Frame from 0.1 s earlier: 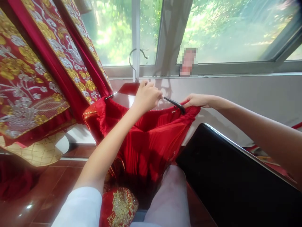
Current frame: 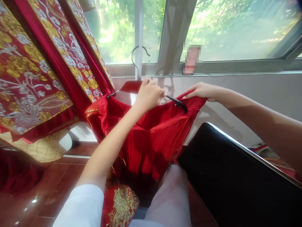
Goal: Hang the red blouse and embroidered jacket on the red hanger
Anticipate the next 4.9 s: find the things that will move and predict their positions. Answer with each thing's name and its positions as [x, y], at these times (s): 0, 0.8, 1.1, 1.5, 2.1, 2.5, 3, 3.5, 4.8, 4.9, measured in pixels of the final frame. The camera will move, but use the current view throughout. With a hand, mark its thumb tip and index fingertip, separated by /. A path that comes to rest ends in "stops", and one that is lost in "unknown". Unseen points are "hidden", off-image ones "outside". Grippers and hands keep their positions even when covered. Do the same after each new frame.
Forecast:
red pleated garment with gold embroidery: [144, 144] [137, 142] [138, 143] [142, 143] [137, 144] [141, 143] [142, 140] [141, 142] [142, 140] [143, 141]
left hand: [164, 94]/[161, 98] [138, 87]/[139, 76] [107, 116]/[89, 110] [91, 106]/[94, 105] [67, 80]/[67, 83] [110, 117]/[113, 112] [104, 109]/[102, 100] [114, 96]/[112, 101] [117, 97]/[114, 102] [116, 99]/[113, 99]
right hand: [181, 100]/[179, 98] [162, 103]/[161, 104] [162, 103]/[156, 94] [160, 99]/[151, 90] [160, 99]/[151, 90] [161, 99]/[152, 89] [158, 99]/[150, 90] unknown

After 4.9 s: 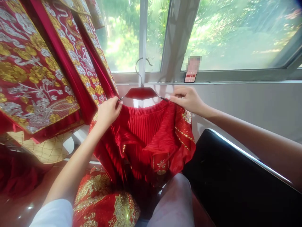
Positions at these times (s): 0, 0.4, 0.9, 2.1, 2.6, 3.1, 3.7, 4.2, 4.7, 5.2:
red pleated garment with gold embroidery: [145, 144] [144, 144] [145, 150] [142, 147] [142, 148] [140, 149] [138, 144] [137, 144] [143, 142] [144, 140]
left hand: [120, 103]/[118, 103] [112, 116]/[109, 120] [109, 86]/[108, 93] unknown
right hand: [167, 98]/[170, 102] [164, 105]/[156, 94] [166, 105]/[155, 96] [172, 98]/[180, 112] [170, 104]/[170, 111] [177, 157]/[180, 166] [168, 159]/[173, 158] [137, 148]/[138, 159] [132, 176]/[132, 180] [136, 175]/[134, 181]

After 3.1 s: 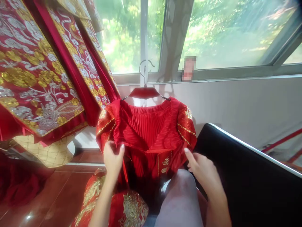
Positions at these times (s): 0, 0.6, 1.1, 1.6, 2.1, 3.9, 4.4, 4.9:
red pleated garment with gold embroidery: [146, 145] [144, 140] [143, 141] [147, 138] [148, 137] [145, 138] stops
left hand: [120, 140]/[113, 138] [125, 142]/[122, 149] [142, 158]/[138, 154] [141, 170]/[145, 173] [142, 171]/[145, 175] unknown
right hand: [182, 149]/[184, 157] [174, 152]/[178, 151] [144, 144]/[144, 154] [140, 171]/[140, 175] [143, 170]/[142, 176] [141, 137]/[139, 139] [138, 137]/[139, 140] [136, 137]/[135, 141]

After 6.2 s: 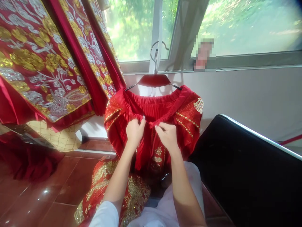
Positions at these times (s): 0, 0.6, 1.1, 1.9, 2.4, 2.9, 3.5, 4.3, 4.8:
left hand: [143, 118]/[141, 128] [140, 117]/[135, 125] [139, 120]/[136, 129] [153, 146]/[155, 155] [144, 136]/[146, 136] [147, 133]/[141, 132] [99, 140]/[104, 143] [119, 115]/[120, 123] [138, 119]/[137, 119]
right hand: [156, 126]/[162, 134] [147, 121]/[145, 122] [148, 126]/[147, 129] [150, 133]/[148, 136] [146, 137]/[146, 140] [146, 139]/[146, 141] [148, 139]/[148, 141] [167, 122]/[165, 121] [159, 117]/[156, 119]

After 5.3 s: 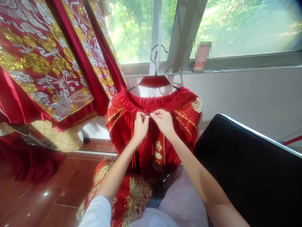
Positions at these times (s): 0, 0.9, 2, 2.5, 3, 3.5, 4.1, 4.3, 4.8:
right hand: [151, 114]/[152, 117] [183, 99]/[178, 98] [177, 86]/[174, 83] [174, 95]/[170, 83] [169, 101]/[167, 96] [155, 119]/[156, 122] [154, 127]/[155, 134] [163, 122]/[167, 131] [176, 108]/[173, 113]

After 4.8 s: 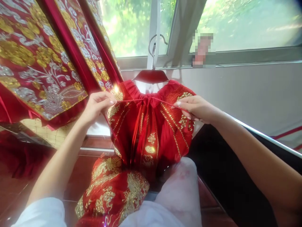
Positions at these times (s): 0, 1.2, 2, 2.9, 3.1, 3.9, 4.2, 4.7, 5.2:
left hand: [116, 102]/[115, 103] [150, 98]/[151, 103] [142, 97]/[140, 103] [146, 101]/[148, 104] [146, 101]/[146, 105] [138, 105]/[139, 103] [139, 100]/[140, 99] [138, 101]/[139, 100] [137, 101]/[137, 100]
right hand: [174, 105]/[171, 111] [153, 97]/[151, 101] [160, 93]/[160, 92] [149, 107]/[150, 106] [150, 104]/[149, 105] [159, 102]/[159, 104] [163, 92]/[164, 97] [170, 90]/[173, 98] [166, 97]/[176, 105]

